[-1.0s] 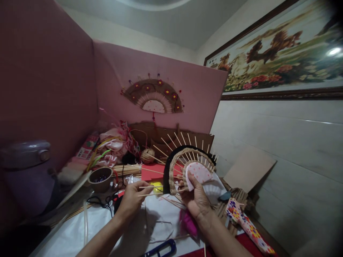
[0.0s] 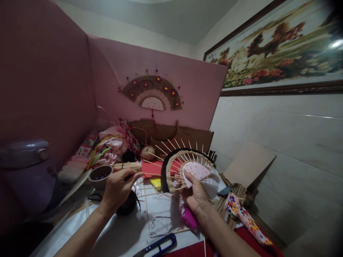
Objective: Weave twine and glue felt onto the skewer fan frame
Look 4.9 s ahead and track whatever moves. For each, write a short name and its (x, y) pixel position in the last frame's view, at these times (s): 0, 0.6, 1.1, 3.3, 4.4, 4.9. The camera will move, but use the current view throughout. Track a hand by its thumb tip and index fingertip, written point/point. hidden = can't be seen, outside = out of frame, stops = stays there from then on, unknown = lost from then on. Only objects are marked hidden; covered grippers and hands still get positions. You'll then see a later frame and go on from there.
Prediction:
skewer fan frame with woven twine and pink felt: (188, 168) (186, 166) (187, 166) (194, 165) (199, 163) (202, 162)
black yarn strand: (144, 174) (152, 182) (157, 189) (145, 175) (154, 182) (152, 181)
left hand: (141, 175)/(139, 176) (152, 180)/(151, 186) (159, 186)/(156, 193) (147, 171)/(142, 176) (155, 181)/(153, 183) (154, 183)/(154, 182)

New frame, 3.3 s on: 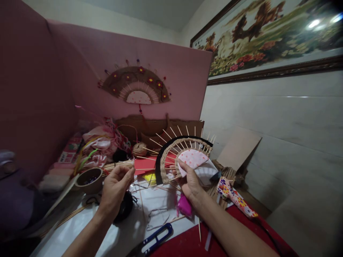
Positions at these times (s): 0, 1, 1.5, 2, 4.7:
skewer fan frame with woven twine and pink felt: (185, 156) (189, 154) (192, 153) hidden hidden
black yarn strand: (135, 173) (145, 179) (144, 178) (145, 178) (152, 182)
left hand: (136, 169)/(131, 175) (146, 178)/(145, 180) (145, 180)/(145, 178) (145, 181)/(148, 182) (150, 185)/(154, 182)

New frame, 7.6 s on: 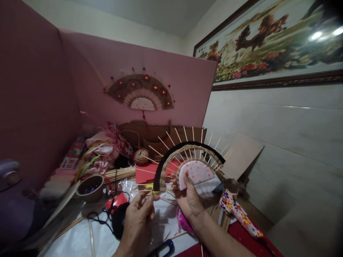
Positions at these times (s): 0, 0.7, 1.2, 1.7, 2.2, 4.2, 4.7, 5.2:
skewer fan frame with woven twine and pink felt: (190, 164) (189, 166) (189, 166) (187, 167) (185, 167) (179, 167) (176, 169) (173, 169)
black yarn strand: (152, 195) (151, 193) (151, 193) (151, 193) (145, 188) (138, 186) (143, 188) (133, 189)
left hand: (155, 194)/(153, 193) (153, 191)/(152, 202) (153, 193)/(153, 195) (152, 192)/(153, 194) (143, 191)/(145, 189) (137, 185)/(137, 184) (144, 188)/(144, 187) (133, 186)/(122, 196)
right hand: (183, 172)/(179, 174) (174, 179)/(174, 177) (175, 176)/(172, 178) (176, 176)/(175, 177) (176, 177)/(174, 178) (173, 180)/(171, 182) (171, 184)/(168, 188) (169, 186)/(167, 188)

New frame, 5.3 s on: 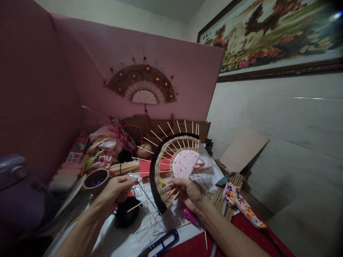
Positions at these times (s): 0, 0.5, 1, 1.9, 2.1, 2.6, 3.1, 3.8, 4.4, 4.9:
skewer fan frame with woven twine and pink felt: (176, 163) (173, 165) (169, 168) (170, 167) (168, 169) (167, 170) (166, 172) (165, 176) stops
black yarn ball: (128, 213) (128, 213) (129, 233) (133, 241) stops
black yarn strand: (139, 183) (146, 186) (138, 183) (141, 181) (136, 177) (128, 174) (136, 181) (128, 178) (133, 180) (130, 177)
left hand: (138, 179)/(132, 187) (149, 185)/(145, 191) (138, 182)/(137, 183) (143, 181)/(142, 184) (138, 178)/(136, 177) (128, 172)/(120, 184) (137, 181)/(134, 186) (129, 179)/(126, 178) (133, 181)/(133, 179) (131, 176)/(127, 178)
right hand: (171, 180)/(169, 182) (169, 183)/(166, 189) (171, 186)/(169, 192) (173, 184)/(168, 185) (173, 186)/(168, 189) (173, 188)/(169, 196) (172, 189)/(171, 195) (178, 193)/(169, 196) (179, 195)/(164, 195) (179, 196)/(165, 198)

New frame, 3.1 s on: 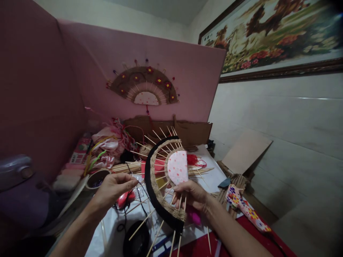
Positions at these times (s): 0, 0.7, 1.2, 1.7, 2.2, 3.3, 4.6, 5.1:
skewer fan frame with woven twine and pink felt: (168, 173) (167, 177) (167, 178) (165, 178) (164, 180) (163, 184) hidden (202, 159)
black yarn strand: (138, 182) (130, 179) (134, 181) (131, 178) (123, 179) (118, 179) (170, 197) (153, 207)
left hand: (140, 181)/(136, 186) (131, 180)/(128, 179) (136, 181)/(135, 180) (133, 176)/(129, 179) (120, 173)/(113, 182) (118, 175)/(114, 182) (167, 205)/(167, 207) (154, 186)/(152, 178)
right hand: (174, 190)/(173, 196) (180, 194)/(171, 198) (181, 197)/(166, 196) (181, 198)/(167, 199) (179, 197)/(167, 200) (186, 206)/(172, 208) unknown

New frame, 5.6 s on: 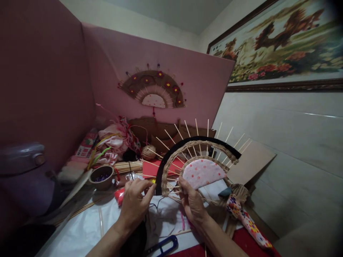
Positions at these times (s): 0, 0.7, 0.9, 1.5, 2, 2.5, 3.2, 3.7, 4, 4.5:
skewer fan frame with woven twine and pink felt: (198, 164) (191, 166) (190, 166) (185, 168) (183, 168) (182, 168) (180, 168) (198, 164) (206, 164) (206, 165)
black yarn strand: (158, 204) (158, 204) (158, 204) hidden hidden (133, 209) (135, 204) (142, 204) (163, 207) (167, 199)
left hand: (155, 186)/(154, 190) (149, 184)/(151, 179) (148, 183)/(150, 178) (146, 181)/(149, 175) (144, 181)/(146, 175) (149, 163)/(153, 160) (146, 161)/(151, 160) (145, 185)/(145, 183) (157, 193)/(154, 188) (163, 194)/(162, 188)
right hand: (180, 179)/(182, 179) (176, 183)/(175, 184) (176, 183)/(175, 182) (173, 187)/(170, 182) (172, 188)/(167, 181) (172, 190)/(167, 192) (173, 189)/(167, 184) (181, 178)/(182, 177) (186, 176)/(187, 175) (186, 176)/(187, 175)

